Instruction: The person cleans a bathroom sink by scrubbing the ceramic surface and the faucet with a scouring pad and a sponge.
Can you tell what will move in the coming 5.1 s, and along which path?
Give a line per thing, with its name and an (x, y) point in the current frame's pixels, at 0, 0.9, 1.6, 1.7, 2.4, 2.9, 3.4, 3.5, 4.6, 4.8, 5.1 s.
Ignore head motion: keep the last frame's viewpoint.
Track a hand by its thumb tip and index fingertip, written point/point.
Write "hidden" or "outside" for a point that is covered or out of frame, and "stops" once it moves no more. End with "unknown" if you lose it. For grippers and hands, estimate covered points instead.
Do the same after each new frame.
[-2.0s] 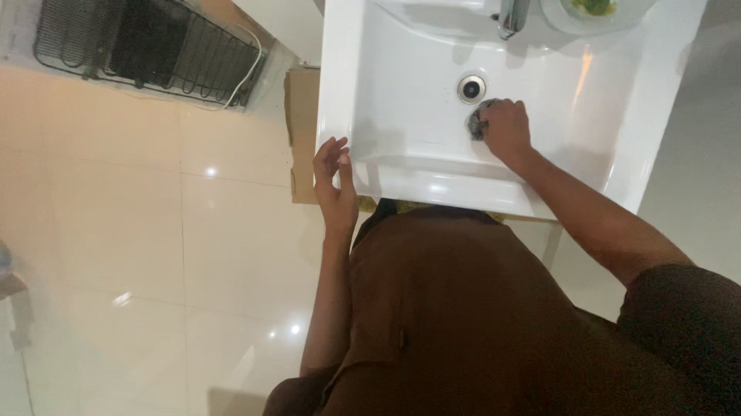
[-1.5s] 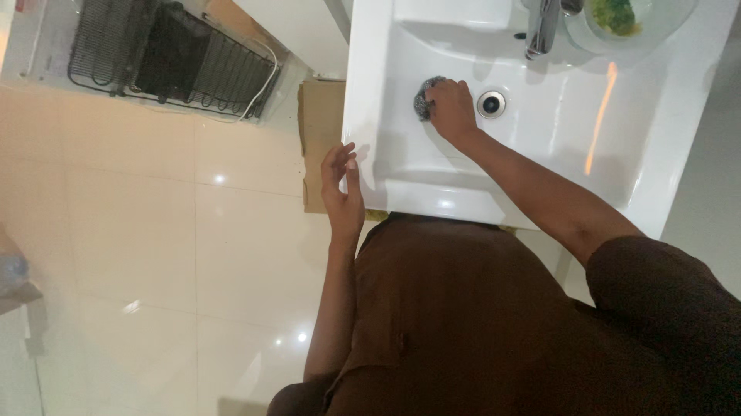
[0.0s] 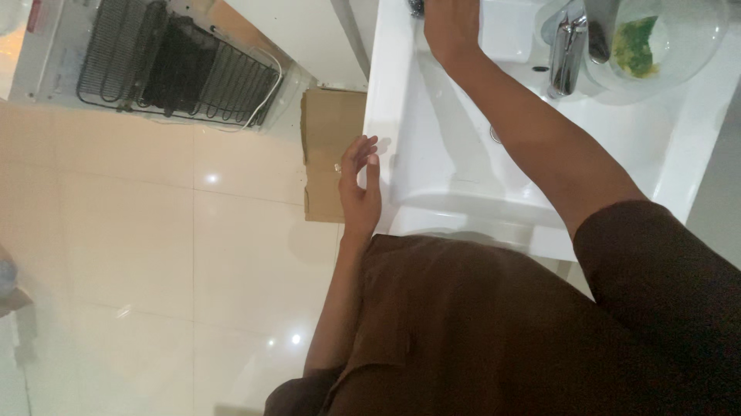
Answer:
steel wool scouring pad: (417, 7) (488, 20) (423, 5) (408, 22) (386, 137) (417, 169) (462, 175) (471, 176) (589, 183) (586, 178) (576, 167)
left hand: (373, 158)/(365, 137) (388, 162)/(383, 141) (384, 177)/(380, 160) (381, 179)/(374, 162) (381, 185)/(371, 164) (384, 184)/(373, 163) (391, 185)/(382, 165) (391, 185)/(383, 165) (455, 183)/(451, 163) stops
right hand: (436, 3)/outside (500, 34)/(504, 15) (427, 15)/(430, 8) (418, 31)/(419, 23) (394, 152)/(390, 146) (422, 182)/(418, 176) (471, 182)/(470, 173) (482, 182)/(480, 175) (603, 190)/(596, 182) (601, 182)/(593, 178) (592, 169)/(583, 167)

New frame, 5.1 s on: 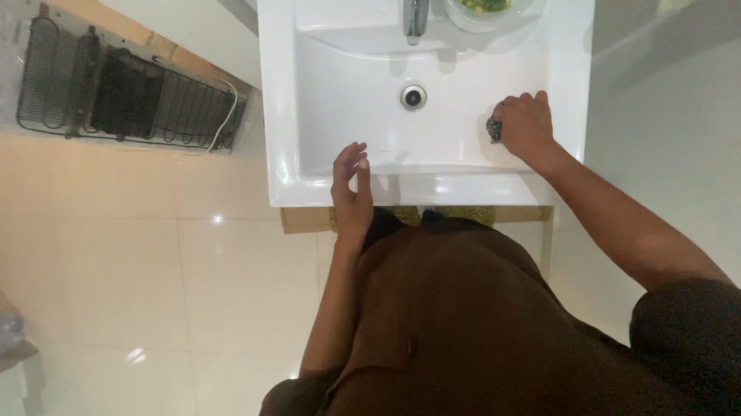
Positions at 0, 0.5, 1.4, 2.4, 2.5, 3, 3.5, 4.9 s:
steel wool scouring pad: (496, 127) (475, 141) (433, 155) (391, 167) (390, 167) (370, 169) (361, 161) (425, 151)
left hand: (363, 161)/(356, 143) (357, 158)/(353, 141) (324, 149)/(327, 136) (363, 127)/(363, 112) (368, 126)/(369, 110) (355, 122)/(356, 107) stops
right hand: (510, 125)/(502, 125) (490, 141)/(482, 141) (444, 154)/(445, 152) (402, 170)/(397, 164) (399, 169)/(394, 164) (373, 170)/(372, 165) (352, 170)/(354, 171) (428, 155)/(429, 143)

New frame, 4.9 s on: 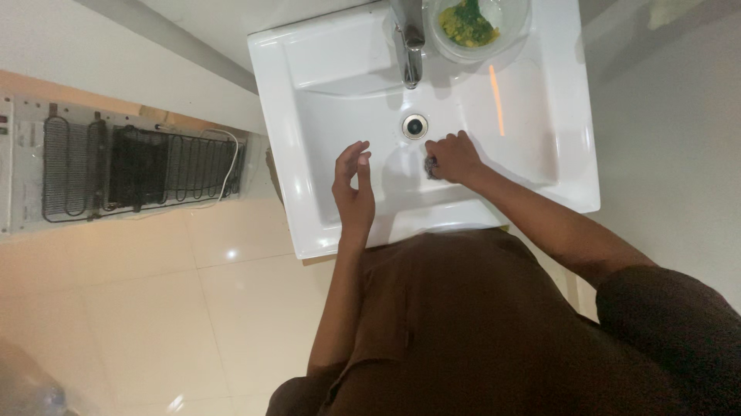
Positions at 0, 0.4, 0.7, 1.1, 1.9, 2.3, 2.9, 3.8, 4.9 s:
steel wool scouring pad: (432, 166) (461, 133) (481, 104) (492, 72) (416, 105) (370, 104) (330, 104) (377, 187) (488, 164)
left hand: (363, 158)/(361, 144) (365, 159)/(363, 145) (365, 159)/(363, 145) (366, 156)/(364, 143) (357, 158)/(356, 145) (335, 169)/(331, 156) (326, 196)/(321, 185) (360, 185)/(357, 172) (373, 175)/(370, 161)
right hand: (436, 170)/(435, 159) (466, 139)/(463, 130) (485, 107)/(485, 101) (494, 89)/(492, 84) (420, 113)/(417, 100) (370, 116)/(370, 102) (329, 112)/(333, 96) (367, 191)/(377, 182) (494, 170)/(499, 162)

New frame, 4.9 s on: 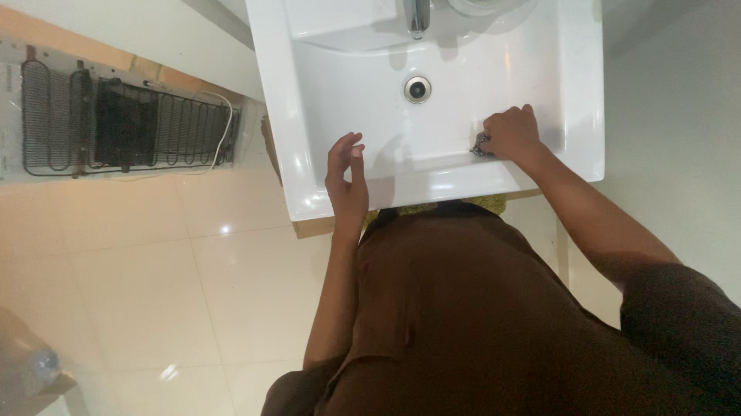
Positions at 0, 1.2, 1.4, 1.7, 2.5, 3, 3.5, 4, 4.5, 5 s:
steel wool scouring pad: (480, 143) (510, 72) (503, 54) (496, 29) outside outside outside outside outside outside
left hand: (356, 149)/(354, 134) (364, 121)/(361, 103) (364, 121)/(359, 101) (360, 119)/(354, 101) (363, 103)/(363, 87) (364, 103)/(362, 87) (364, 104)/(362, 89) (363, 105)/(361, 90) (366, 106)/(364, 92) (367, 109)/(365, 93)
right hand: (486, 150)/(492, 142) (495, 72)/(507, 61) (486, 56)/(500, 42) (482, 38)/(494, 23) outside outside outside outside outside outside

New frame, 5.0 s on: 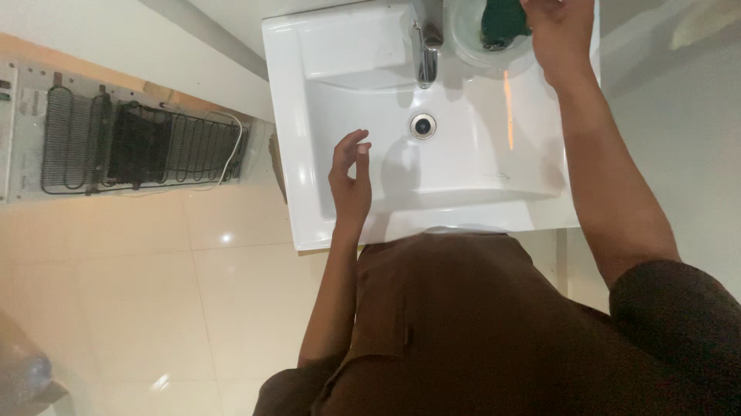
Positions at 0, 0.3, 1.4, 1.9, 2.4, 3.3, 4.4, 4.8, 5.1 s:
green and yellow sponge: (505, 21) (538, 33) (535, 83) (544, 37) (546, 38) (549, 41) (565, 108) (560, 130) (561, 110)
left hand: (363, 147)/(361, 133) (365, 151)/(363, 136) (364, 157)/(364, 144) (361, 156)/(359, 143) (361, 152)/(360, 139) (366, 159)/(365, 144) (381, 153)/(381, 139) stops
right hand: outside (562, 11)/(555, 11) (535, 74)/(536, 62) (552, 28)/(570, 4) (540, 26)/(537, 20) (549, 45)/(552, 46) (546, 133)/(557, 102) (537, 158)/(556, 123) (536, 138)/(556, 103)

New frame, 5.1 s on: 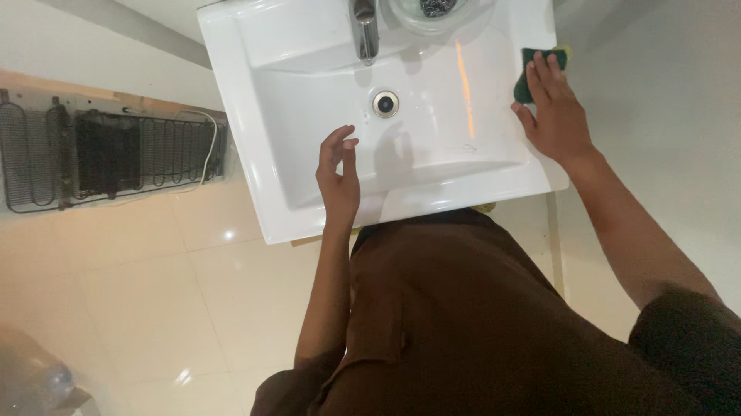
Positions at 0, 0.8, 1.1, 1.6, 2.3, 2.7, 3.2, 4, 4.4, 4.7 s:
green and yellow sponge: (538, 73) (530, 26) (520, 9) outside hidden hidden (499, 22) (494, 22) (502, 44) (510, 72)
left hand: (348, 144)/(347, 128) (347, 146)/(346, 129) (342, 146)/(342, 133) (338, 150)/(338, 136) (339, 154)/(338, 140) (339, 155)/(339, 142) (333, 160)/(332, 144) (339, 161)/(340, 148) stops
right hand: (516, 106)/(534, 65) (509, 60)/(526, 14) (508, 34)/outside (506, 5)/outside unknown

